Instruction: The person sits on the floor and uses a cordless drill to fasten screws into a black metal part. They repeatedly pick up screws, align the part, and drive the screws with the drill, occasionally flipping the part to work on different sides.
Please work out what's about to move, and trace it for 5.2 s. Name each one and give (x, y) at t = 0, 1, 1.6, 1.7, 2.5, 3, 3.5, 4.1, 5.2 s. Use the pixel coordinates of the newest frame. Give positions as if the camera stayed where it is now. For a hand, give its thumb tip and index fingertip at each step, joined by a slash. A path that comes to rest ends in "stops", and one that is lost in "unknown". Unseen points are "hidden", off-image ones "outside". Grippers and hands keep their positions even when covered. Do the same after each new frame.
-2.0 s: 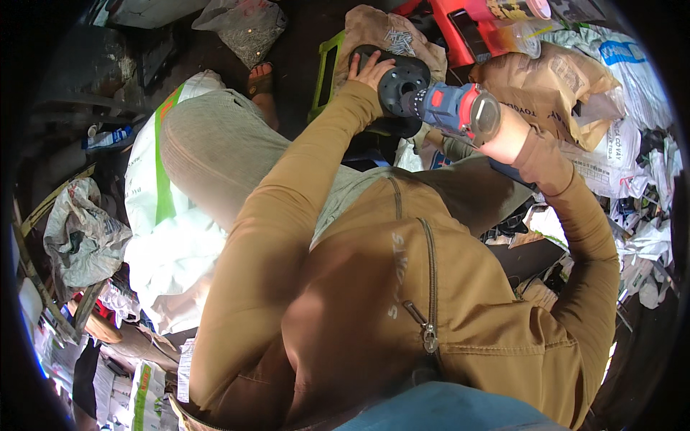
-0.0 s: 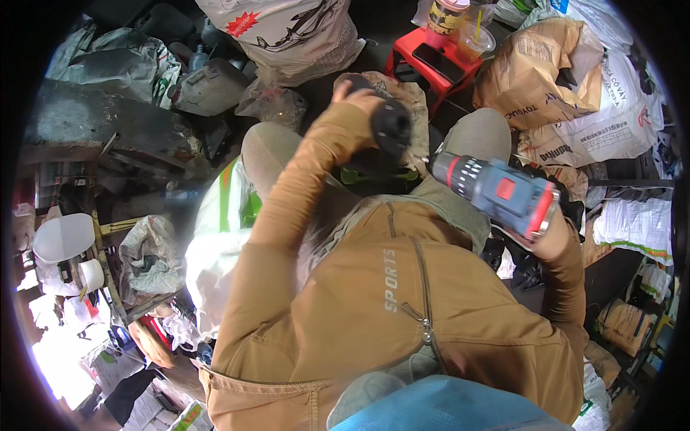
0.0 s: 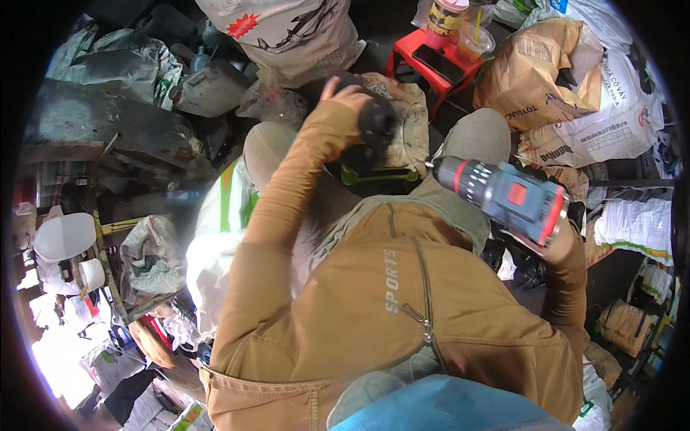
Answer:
blue and red cordless drill: (512, 197) (456, 194) stops
black square base with attached flange: (362, 124) (546, 132) (545, 185) (543, 182) hidden hidden hidden hidden hidden
black square base: hidden hidden hidden hidden hidden hidden hidden (369, 124) (381, 132)
left hand: (369, 136)/(376, 99) (494, 116)/(524, 64) (333, 121)/(335, 89) (325, 121)/(329, 88) unknown
right hand: (505, 232)/(502, 203) (569, 170)/(559, 154) (556, 207)/(554, 206) (548, 195)/(551, 196) (370, 89)/(362, 85) (390, 108)/(385, 100) (394, 107)/(389, 98) (397, 88)/(386, 91) (411, 113)/(422, 113)

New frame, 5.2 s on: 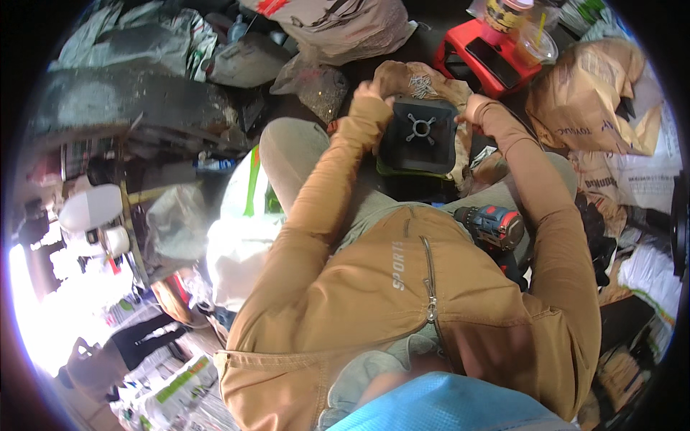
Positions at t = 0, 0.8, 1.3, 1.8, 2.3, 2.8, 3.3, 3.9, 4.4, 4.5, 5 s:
round black flange with holes: hidden hidden hidden hidden hidden (273, 118) (426, 98) (422, 134) stops
left hand: (391, 101)/(379, 79) (288, 219)/(286, 220) (294, 211)/(292, 212) (294, 211)/(293, 212) (272, 243)/(269, 242) (268, 138)/(262, 120) (403, 88)/(403, 80) (406, 128)/(403, 129) (408, 124)/(407, 121) (409, 124)/(407, 121) (402, 119)/(402, 116)
right hand: (455, 117)/(467, 119) (482, 104)/(481, 98) (483, 132)/(484, 127) (485, 136)/(486, 130) (480, 135)/(479, 125) (433, 88)/(415, 96) (451, 97)/(444, 87) (437, 132)/(436, 131) (438, 130)/(438, 128) stops

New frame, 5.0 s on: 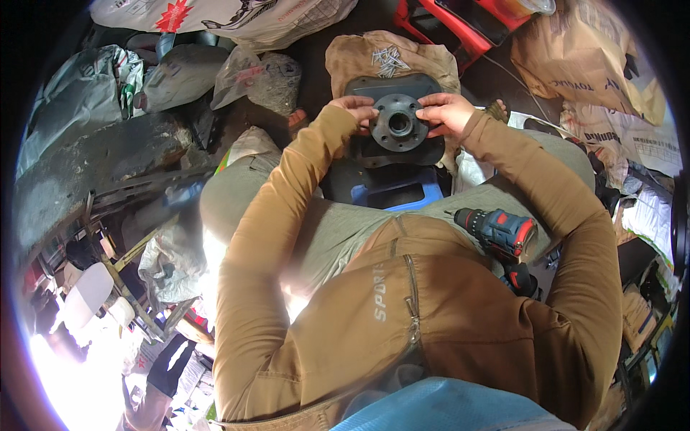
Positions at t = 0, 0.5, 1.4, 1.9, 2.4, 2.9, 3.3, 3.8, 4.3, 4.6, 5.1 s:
blue and red cordless drill: (503, 232) (503, 232) (585, 282) (586, 270) (583, 262) (554, 172) (501, 107) (485, 99) (482, 100) (480, 96) (468, 97)
black square base: (396, 112) (396, 112) (396, 112) (396, 112) (396, 112) (412, 122) (408, 112) stops
round black flange with holes: (399, 123) (400, 120) (400, 120) (403, 118) (406, 116) (408, 114) (414, 112) stops
small silver screw: hidden hidden hidden (429, 125) (431, 141) (425, 129) hidden hidden hidden hidden hidden
left hand: (372, 108)/(370, 101) (379, 60)/(371, 53) (381, 42)/(373, 33) (428, 144)/(437, 129) (416, 147)/(429, 134) (411, 142)/(392, 76) (423, 147)/(396, 79) (420, 142)/(399, 84) stops
right hand: (417, 110)/(417, 101) (542, 250)/(534, 233) (546, 316)/(552, 261) (538, 303)/(545, 255) (544, 303)/(543, 255) (547, 242)/(549, 184) (519, 163)/(510, 142) (507, 149)/(499, 131) (509, 140)/(482, 111) (502, 128)/(476, 106) (493, 132)/(480, 116)

